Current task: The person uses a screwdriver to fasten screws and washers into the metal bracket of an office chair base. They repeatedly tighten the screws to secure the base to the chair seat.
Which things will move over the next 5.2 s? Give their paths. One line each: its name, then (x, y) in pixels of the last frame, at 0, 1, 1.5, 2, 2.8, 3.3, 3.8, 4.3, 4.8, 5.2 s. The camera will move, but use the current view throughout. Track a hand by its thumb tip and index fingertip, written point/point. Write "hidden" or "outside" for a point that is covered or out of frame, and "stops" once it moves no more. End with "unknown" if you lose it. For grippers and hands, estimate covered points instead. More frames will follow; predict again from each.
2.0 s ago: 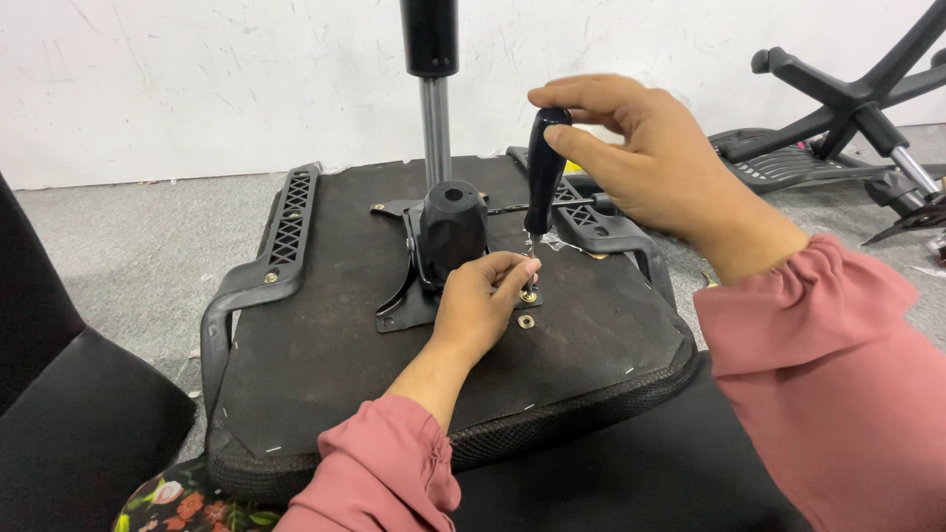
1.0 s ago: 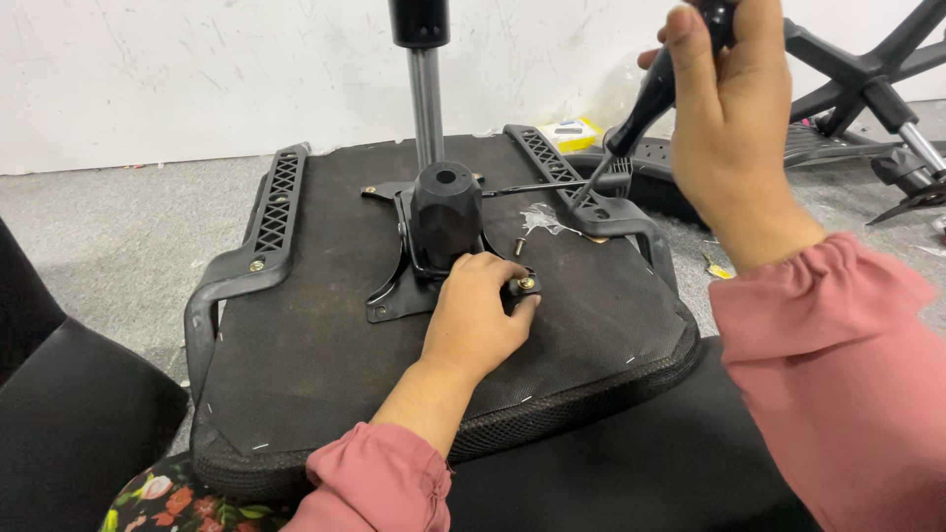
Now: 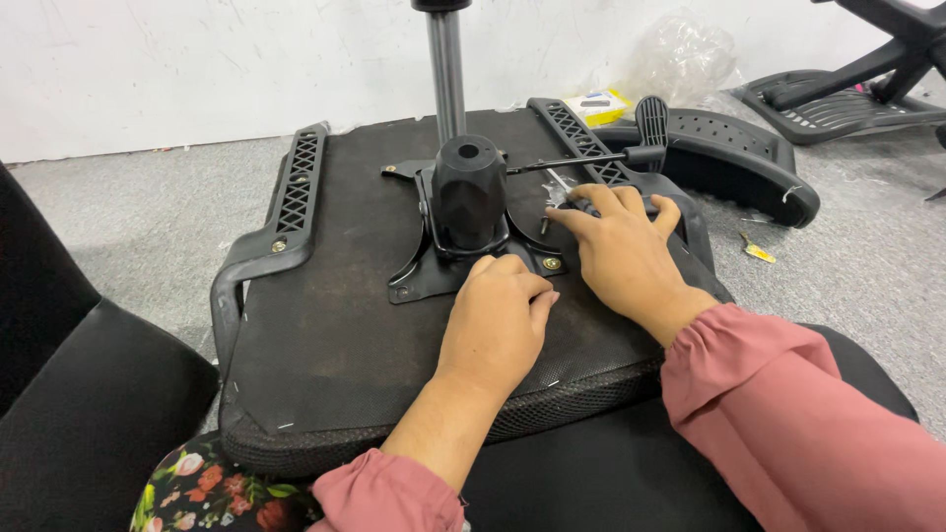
black-handled screwdriver: (588, 205) (571, 220) stops
brass washer: hidden (402, 278) (409, 295) (406, 294) (402, 293) hidden hidden hidden (391, 297) hidden
metal screw: (544, 225) hidden hidden (559, 235) (452, 229) (390, 280) (387, 282) (382, 286) (390, 286) (393, 286)
left hand: (551, 297)/(547, 294) (387, 272)/(380, 272) (396, 285)/(392, 278) (405, 290)/(403, 287) (401, 296)/(397, 284) (400, 294)/(393, 283) (399, 295)/(390, 284) (398, 297)/(393, 285) (401, 297)/(395, 283) (407, 288)/(382, 252)
right hand: (583, 238)/(553, 218) (560, 249)/(558, 239) (562, 249)/(559, 240) (566, 250)/(561, 228) (477, 239)/(476, 217) (410, 277)/(405, 264) (407, 283)/(404, 272) (405, 288)/(399, 277) (412, 281)/(410, 270) (412, 280)/(405, 266)

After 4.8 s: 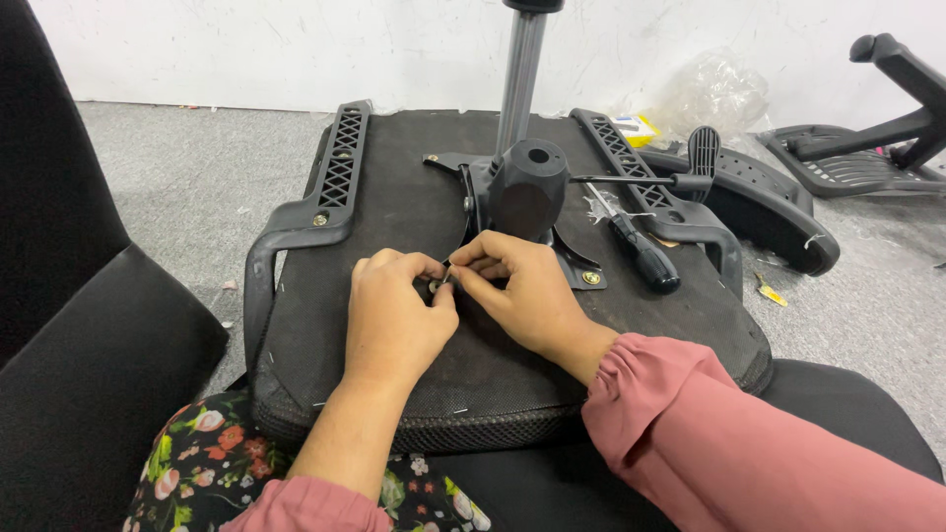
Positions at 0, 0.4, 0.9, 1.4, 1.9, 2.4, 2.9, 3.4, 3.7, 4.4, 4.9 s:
black-handled screwdriver: (636, 242) (636, 242) (636, 242) (636, 242) (636, 242) (636, 242) (636, 242) (636, 242) (636, 242) (636, 242) (655, 225)
left hand: (445, 288)/(440, 273) (453, 280)/(433, 241) (444, 280)/(428, 238) (439, 283)/(425, 240) (422, 284)/(420, 245) (420, 283)/(432, 265) (436, 285)/(437, 260) (445, 275)/(444, 262) (449, 275)/(442, 259) (446, 277)/(445, 259) (446, 278)/(429, 251)
right hand: (459, 274)/(457, 263) (459, 273)/(454, 259) (460, 275)/(449, 262) (455, 272)/(443, 261) (452, 284)/(433, 271) (440, 282)/(446, 270) (445, 281)/(442, 271) (475, 268)/(470, 255) (651, 210)/(657, 198) (694, 274)/(704, 253) (651, 243)/(675, 224)

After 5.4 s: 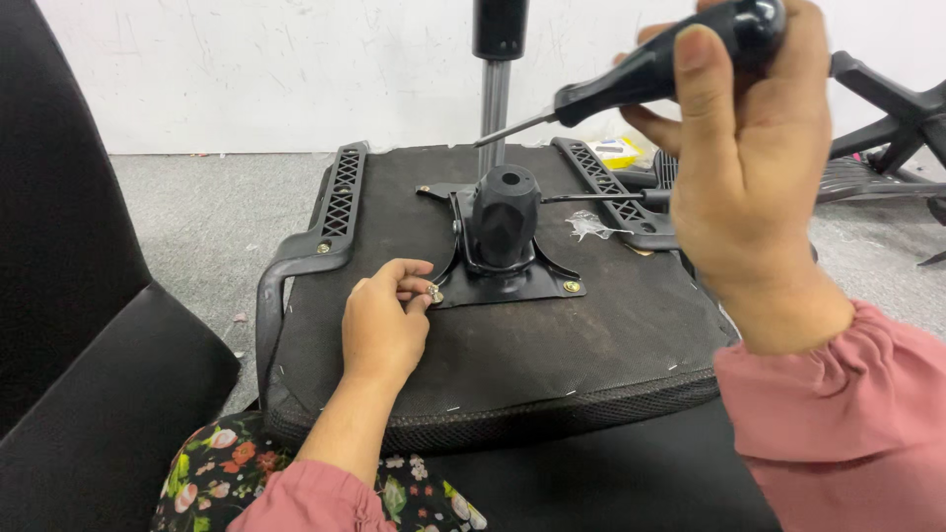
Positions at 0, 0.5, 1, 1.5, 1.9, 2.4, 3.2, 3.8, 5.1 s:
black-handled screwdriver: (643, 77) (461, 168) (435, 166) (413, 168) (411, 168) (395, 170) (403, 173) (405, 169) (417, 169)
left hand: (425, 299)/(427, 272) (435, 298)/(423, 276) (434, 297)/(424, 278) (436, 295)/(426, 284) (437, 295)/(426, 282) (416, 299)/(422, 269) (413, 297)/(419, 266) (417, 294)/(423, 272) (393, 297)/(416, 273)
right hand: (684, 54)/(680, 45) (457, 123)/(468, 101) (417, 125)/(434, 106) (388, 139)/(385, 52) (404, 146)/(368, 49) (375, 124)/(333, 62) (361, 141)/(337, 87) (360, 122)/(336, 78) (386, 113)/(375, 64)

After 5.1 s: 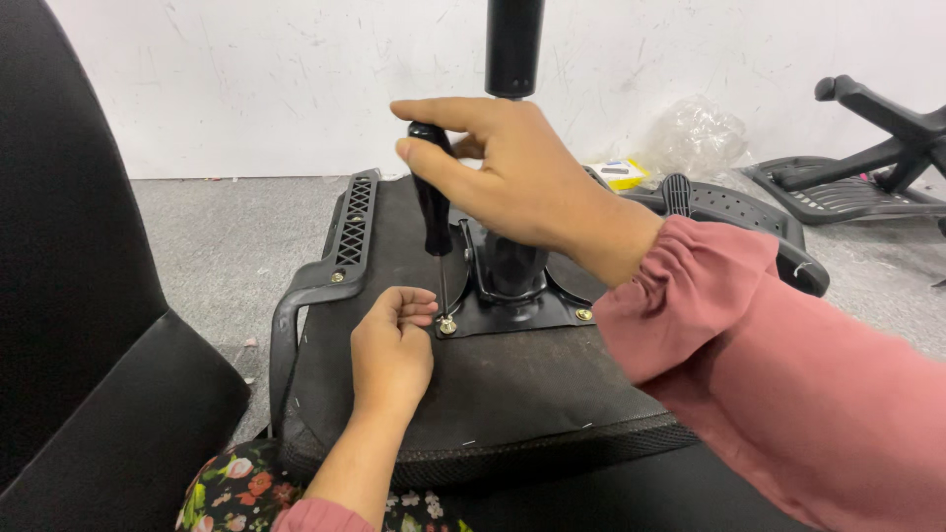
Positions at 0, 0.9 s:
right hand: (406, 157)/(395, 109) (408, 154)/(364, 124)

